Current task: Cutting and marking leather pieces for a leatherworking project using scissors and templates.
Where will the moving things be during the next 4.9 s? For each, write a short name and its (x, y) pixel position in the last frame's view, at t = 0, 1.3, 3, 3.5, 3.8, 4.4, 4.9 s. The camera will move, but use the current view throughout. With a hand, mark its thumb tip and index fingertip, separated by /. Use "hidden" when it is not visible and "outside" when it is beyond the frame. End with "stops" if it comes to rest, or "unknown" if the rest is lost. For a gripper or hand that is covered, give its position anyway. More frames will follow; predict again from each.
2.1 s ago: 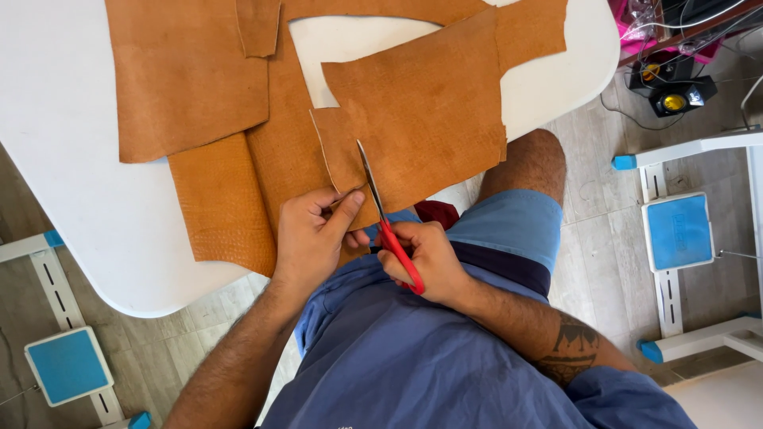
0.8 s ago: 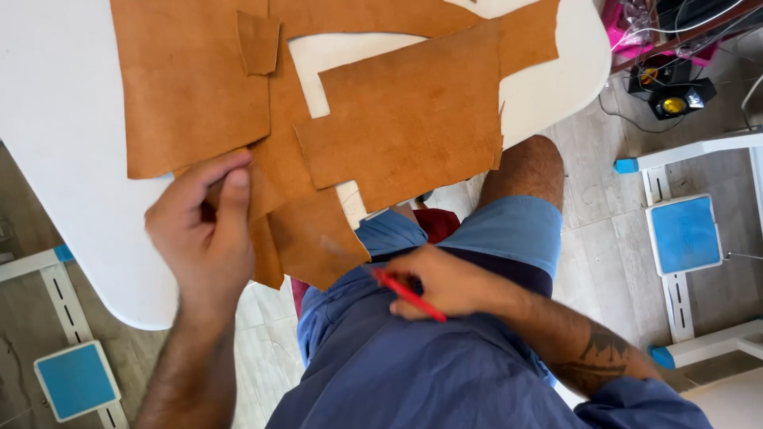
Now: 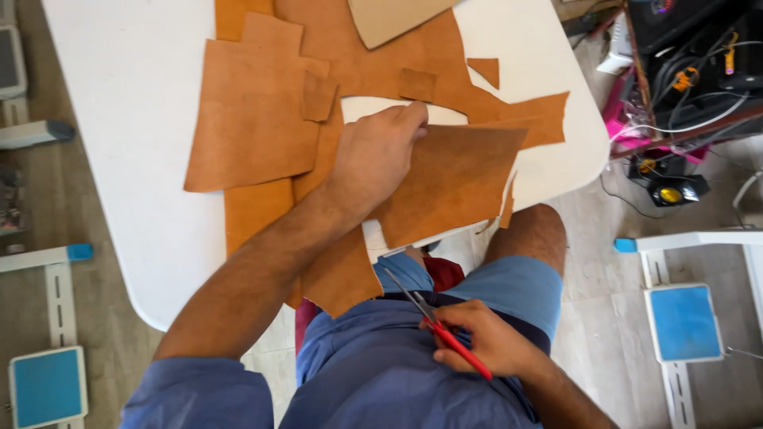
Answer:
red-handled scissors: (439, 329) (455, 302) (615, 133) (583, 26) (572, 31) (714, 74) outside
tan leather panel with tab: (447, 181) (258, 113) outside stops
left hand: (418, 128)/(411, 132) (230, 132)/(193, 71) (293, 228)/(298, 216) (544, 87)/(549, 79) unknown
right hand: (431, 354)/(421, 330) (454, 320)/(448, 298) (571, 150)/(614, 111) (540, 80)/(554, 46) (539, 95)/(542, 50) (680, 140)/(668, 83) outside/(705, 195)

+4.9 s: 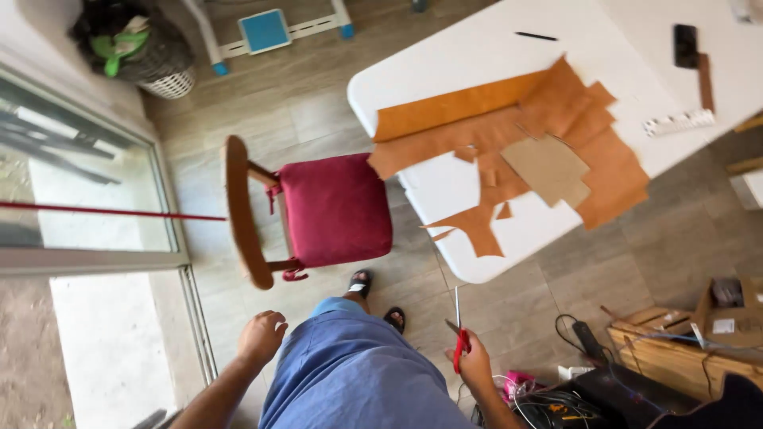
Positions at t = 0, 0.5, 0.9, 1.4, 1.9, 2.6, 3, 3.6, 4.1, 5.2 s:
red-handled scissors: (459, 337) (346, 254) (184, 212) (184, 80) (280, 83) (265, 47) (368, 86) (400, 126) stops
tan leather panel with tab: (558, 101) (558, 101) (558, 101) (558, 101) (558, 101) (558, 101) (558, 101) (558, 101) (567, 86) outside
tan leather panel with tab: (593, 113) (593, 113) (593, 113) (593, 113) (593, 113) (593, 113) (593, 113) (593, 113) (593, 113) (575, 116)
left hand: (286, 322)/(285, 321) (186, 333)/(189, 326) (68, 343)/(70, 335) (47, 216)/(57, 212) (53, 54)/(60, 54) outside outside outside outside outside
right hand: (444, 344)/(460, 325) (323, 270)/(340, 248) (158, 219)/(174, 202) (166, 90)/(176, 69) (267, 74)/(277, 77) (242, 37)/(258, 40) (348, 79)/(366, 81) (470, 72)/(479, 84) (533, 50)/(545, 60) (566, 94)/(566, 99)

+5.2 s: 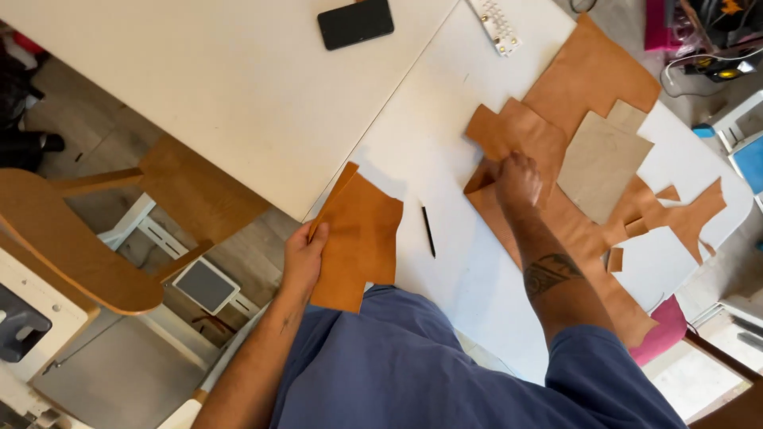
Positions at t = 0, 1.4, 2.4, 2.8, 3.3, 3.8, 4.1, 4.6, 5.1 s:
red-handled scissors: (584, 320) (584, 320) (584, 320) (584, 320) (584, 320) (579, 309) (558, 319) (530, 335) (530, 335)
tan leather panel with tab: (355, 236) (322, 113) stops
tan leather panel with tab: (522, 143) (307, 164) stops
large tan leather hide: (578, 232) (578, 232) (578, 232) (578, 232) (578, 232) (578, 232) (555, 205) (516, 185) (500, 191)
cardboard template: (603, 161) (603, 161) (465, 121) (267, 82) (236, 91) stops
small rectangular leather scrap: (615, 259) (610, 249) (432, 172) (336, 196) (314, 185) stops
small rectangular leather scrap: (635, 226) (635, 226) (635, 226) (635, 226) (635, 226) (635, 226) (635, 226) (635, 226) (587, 238)
left hand: (326, 221)/(326, 214) (285, 215)/(268, 196) (338, 211)/(332, 195) (258, 124)/(244, 118) (292, 172)/(286, 155) (434, 256)/(452, 242) (499, 254)/(532, 241) (499, 242)/(502, 241) (489, 263)/(519, 250)
right hand: (500, 165)/(506, 163) (604, 257)/(626, 255) (445, 175)/(449, 170) (345, 200)/(344, 194) (428, 280)/(435, 273) (581, 318)/(589, 310) (567, 327)/(569, 328) (562, 328)/(596, 324) (575, 247)/(598, 237)

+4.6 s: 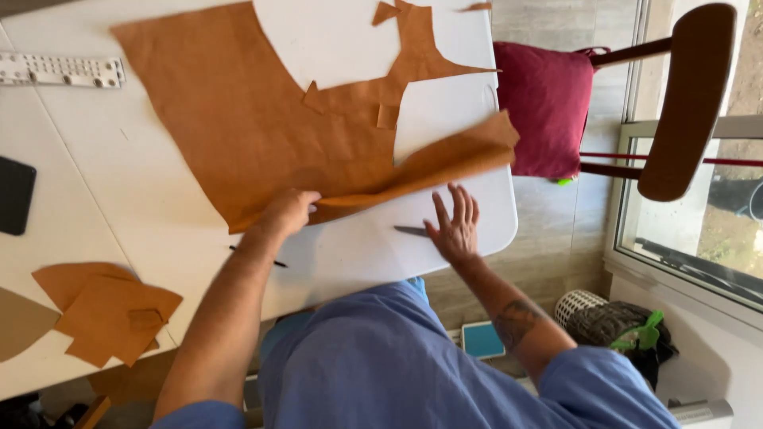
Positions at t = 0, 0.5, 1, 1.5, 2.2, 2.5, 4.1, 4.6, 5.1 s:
large tan leather hide: (286, 143) (272, 165) (266, 166) (258, 178) (272, 168) (270, 170) hidden hidden hidden
small rectangular leather scrap: (387, 116) (369, 124) (358, 103) (347, 80) (359, 79) (409, 37) hidden (628, 386) hidden
small angular leather scrap: (314, 98) (314, 98) (273, 118) hidden hidden hidden hidden hidden hidden
left hand: (313, 205)/(320, 198) (322, 231)/(326, 198) (321, 214)/(325, 194) (298, 213)/(303, 206) (309, 200)/(316, 180) (301, 192)/(303, 191) unknown
right hand: (427, 217)/(434, 193) (372, 141)/(377, 113) (306, 123)/(305, 122) (352, 79)/(354, 82) (357, 73)/(369, 70) (407, 36)/(414, 32) (457, 324)/(457, 316) (602, 378)/(604, 380) (527, 301)/(526, 289)

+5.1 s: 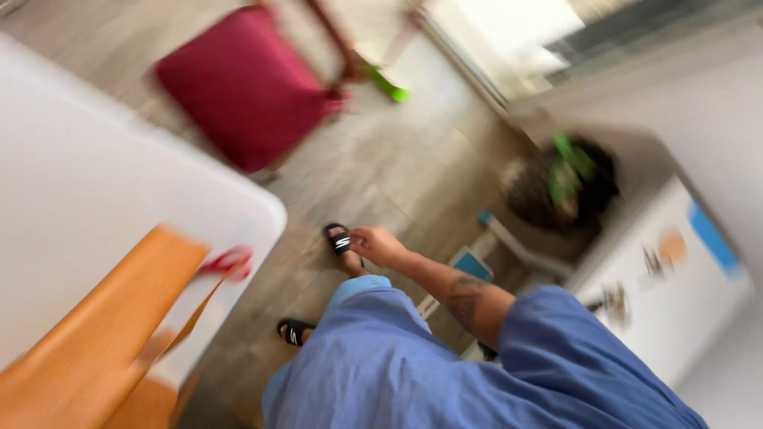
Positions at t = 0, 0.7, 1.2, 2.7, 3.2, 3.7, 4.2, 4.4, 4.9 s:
right hand: (356, 246)/(353, 235) outside outside outside outside outside outside outside outside

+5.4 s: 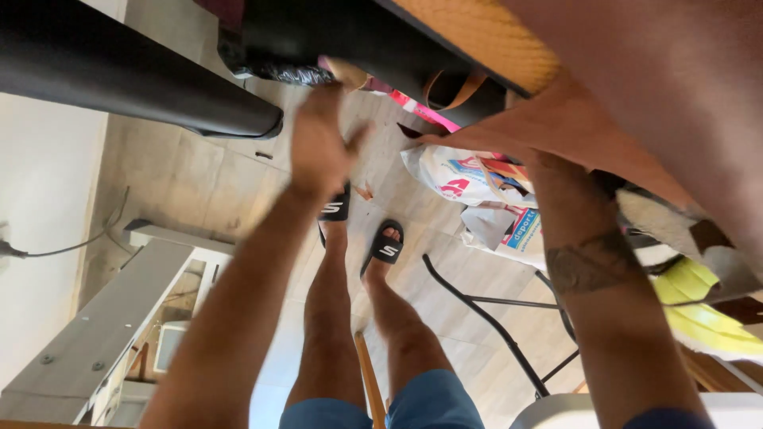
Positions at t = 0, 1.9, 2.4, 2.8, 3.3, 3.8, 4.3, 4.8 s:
black leather roll: (381, 48) (473, 237) outside outside outside outside outside outside
right hand: (468, 131)/(466, 93) outside outside outside outside outside outside outside

